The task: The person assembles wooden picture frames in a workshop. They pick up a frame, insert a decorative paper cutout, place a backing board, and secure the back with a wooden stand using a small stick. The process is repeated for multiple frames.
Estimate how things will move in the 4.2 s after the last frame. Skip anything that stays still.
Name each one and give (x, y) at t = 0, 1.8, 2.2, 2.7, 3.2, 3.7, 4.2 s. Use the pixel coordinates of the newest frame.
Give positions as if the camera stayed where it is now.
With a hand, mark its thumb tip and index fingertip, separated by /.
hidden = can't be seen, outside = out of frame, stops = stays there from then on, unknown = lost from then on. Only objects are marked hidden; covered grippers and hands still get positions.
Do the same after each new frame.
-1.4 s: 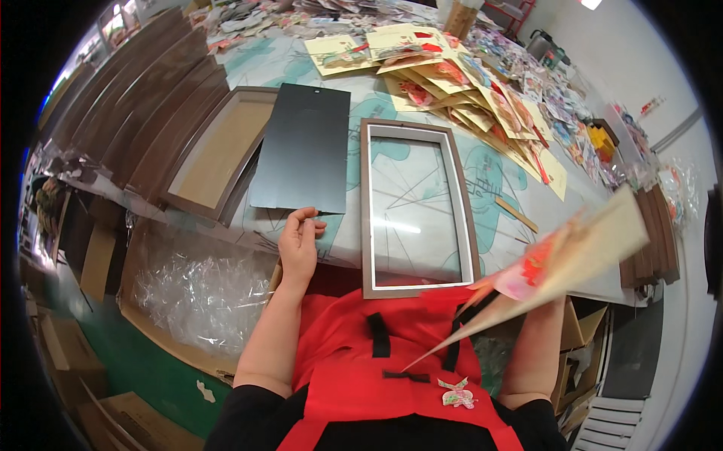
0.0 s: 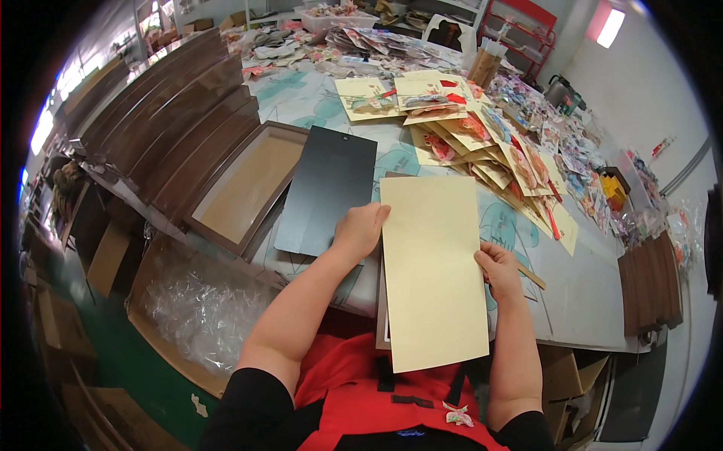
left hand: (388, 209)/(379, 218) (262, 277)/(268, 295) (267, 279)/(273, 298) (272, 281)/(277, 299) (275, 286)/(279, 304) (283, 287)/(285, 304) (265, 306)/(258, 297)
right hand: (477, 252)/(472, 246) (477, 240)/(473, 236) (475, 241)/(472, 235) (468, 248)/(471, 239) (434, 232)/(446, 211) (408, 221)/(416, 196) (472, 300)/(469, 277)

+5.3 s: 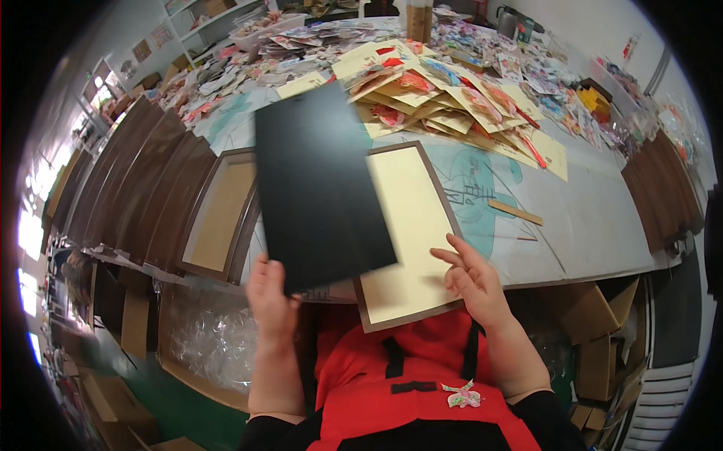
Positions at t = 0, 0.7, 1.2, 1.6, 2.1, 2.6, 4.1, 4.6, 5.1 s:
black backing board: (320, 189) (404, 228) (400, 232) (401, 231) stops
small flat wooden stick: (515, 212) (515, 212) (515, 212) (515, 212) (515, 212) (515, 212) (382, 152) (371, 161) (343, 178)
left hand: (274, 257)/(279, 248) (370, 301)/(352, 269) (385, 323)/(355, 270) unknown
right hand: (450, 270)/(450, 237) (451, 244)/(455, 214) (449, 258)/(455, 229) (448, 262)/(445, 235) (456, 295)/(454, 254) (460, 281)/(451, 265) (392, 159)/(384, 152) (389, 171)/(377, 158) (370, 188)/(353, 178)

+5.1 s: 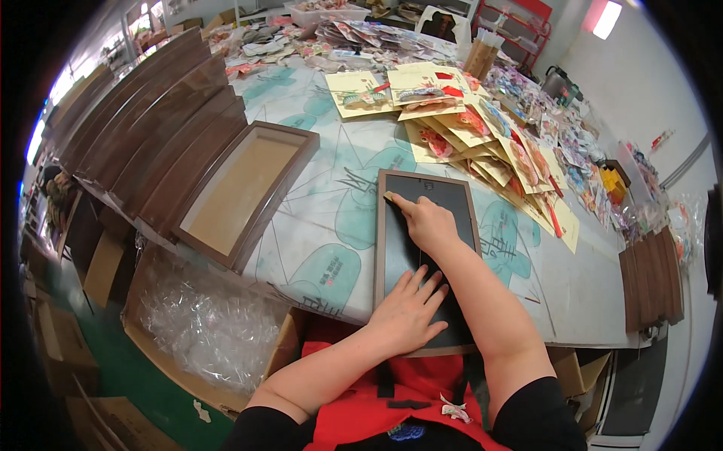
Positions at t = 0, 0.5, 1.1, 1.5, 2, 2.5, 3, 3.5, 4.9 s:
small flat wooden stick: (392, 197) (425, 191) (478, 231) (464, 223) (396, 302) (399, 302) (488, 286) (471, 283) (499, 281)
left hand: (443, 323)/(446, 283) (432, 326)/(435, 296) (430, 347)/(434, 316) (428, 350)/(434, 318) (416, 356)/(424, 335) (418, 356)/(426, 335) unknown
right hand: (409, 214)/(395, 199) (433, 207)/(428, 187) (481, 239)/(479, 233) (466, 246)/(469, 221) (415, 316)/(403, 300) (420, 313)/(406, 297) (495, 296)/(490, 283) (471, 307)/(474, 284) (502, 287)/(504, 288)

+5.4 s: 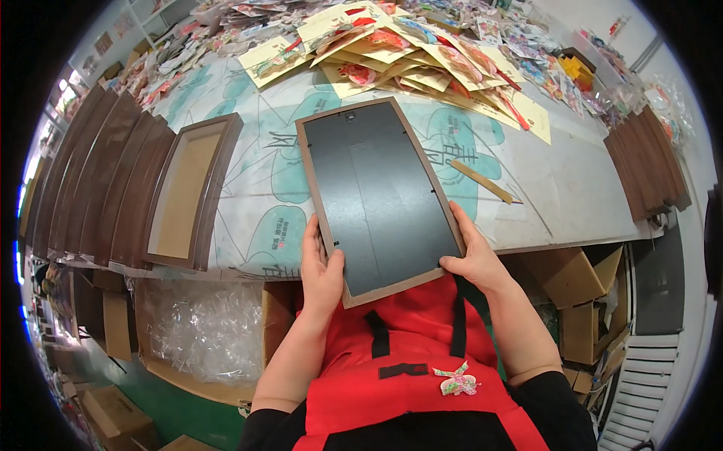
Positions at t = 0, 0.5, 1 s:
left hand: (338, 252)/(315, 216) (336, 252)/(317, 216) (350, 298)/(348, 271)
right hand: (445, 262)/(449, 204) (443, 262)/(446, 202) (421, 309)/(407, 268)

